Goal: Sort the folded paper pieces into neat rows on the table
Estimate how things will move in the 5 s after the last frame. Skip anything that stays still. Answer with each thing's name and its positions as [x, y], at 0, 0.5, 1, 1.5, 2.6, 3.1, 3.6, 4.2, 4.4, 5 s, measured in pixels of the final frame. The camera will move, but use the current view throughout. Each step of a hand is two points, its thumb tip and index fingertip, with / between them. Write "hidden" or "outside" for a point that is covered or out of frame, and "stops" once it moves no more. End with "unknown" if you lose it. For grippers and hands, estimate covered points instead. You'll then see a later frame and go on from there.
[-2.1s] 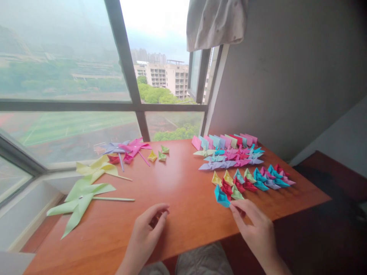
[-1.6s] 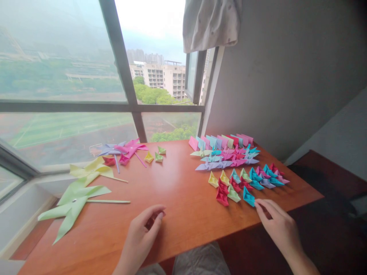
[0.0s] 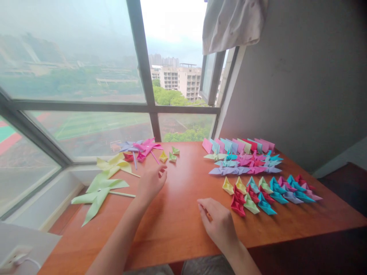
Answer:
yellow paper boat: [163, 157] [163, 157] [166, 157] [189, 197] [288, 211] [279, 206] stops
left hand: [166, 172]/[167, 169] [164, 159]/[163, 162] [163, 160]/[164, 163] [177, 197]/[184, 197] [177, 206]/[184, 203] [178, 206]/[183, 203] [178, 207]/[184, 204] [173, 166]/[172, 164] [177, 162]/[174, 160] [170, 166]/[172, 168]
right hand: [203, 209]/[196, 204] [200, 208]/[193, 206] [202, 206]/[195, 205] [204, 204]/[198, 197] [297, 223]/[297, 217] [287, 215]/[286, 210] [286, 215]/[287, 209] [200, 208]/[193, 201] [201, 208]/[195, 202] [203, 206]/[196, 201]

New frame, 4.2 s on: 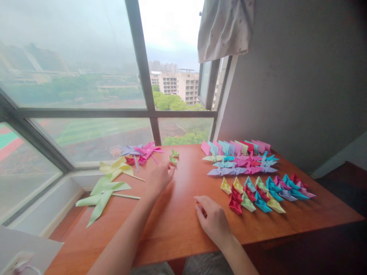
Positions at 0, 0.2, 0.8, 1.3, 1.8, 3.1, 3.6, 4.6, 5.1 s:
light green paper boat: [174, 161] [174, 161] [176, 165] [190, 204] [189, 206] [287, 203] stops
left hand: [173, 167]/[173, 166] [177, 164]/[174, 162] [170, 168]/[172, 169] [179, 203]/[185, 204] [179, 204]/[184, 201] [178, 203]/[181, 201] [176, 201]/[181, 200] [176, 152]/[175, 149] [177, 153]/[175, 152]
right hand: [199, 206]/[193, 200] [201, 206]/[194, 201] [202, 205]/[196, 200] [201, 204]/[197, 198] [199, 208]/[195, 207] [295, 213]/[295, 208] [232, 205]/[228, 200] [199, 202]/[195, 204] [200, 203]/[195, 204]

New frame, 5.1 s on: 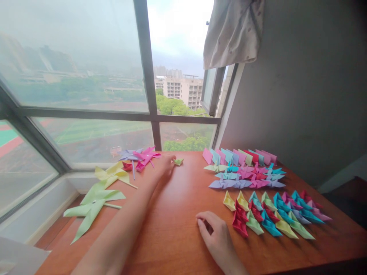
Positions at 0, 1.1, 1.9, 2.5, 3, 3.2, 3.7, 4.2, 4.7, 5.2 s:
light green paper boat: [178, 162] [189, 232] [323, 235] [319, 228] [320, 232] stops
magenta paper boat: [140, 167] [140, 167] [140, 167] [140, 167] [140, 167] [140, 167] [140, 167] [140, 167] [141, 167] [159, 176]
left hand: [178, 161]/[176, 159] [177, 228]/[184, 230] [174, 231]/[178, 226] [175, 229]/[179, 225] [175, 230]/[179, 227] [175, 230]/[180, 227] [155, 195]/[158, 191] [141, 170]/[140, 169] [139, 170]/[139, 173] [154, 182]/[156, 182]
right hand: [201, 221]/[195, 222] [199, 228]/[193, 224] [339, 250]/[337, 242] [330, 240]/[329, 235] [338, 241]/[338, 234] [303, 232]/[300, 221] [203, 230]/[196, 222] [203, 231]/[196, 225] [203, 231]/[196, 224] [201, 234]/[191, 227]

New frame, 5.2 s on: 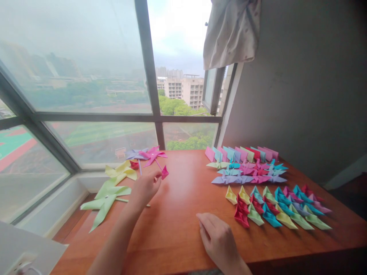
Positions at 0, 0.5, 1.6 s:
magenta paper boat: [164, 173] [190, 206] [272, 212]
left hand: [160, 178]/[161, 178] [182, 214]/[188, 214] [181, 225]/[186, 221]
right hand: [204, 224]/[195, 218] [202, 220]/[194, 213] [290, 228]/[284, 221]

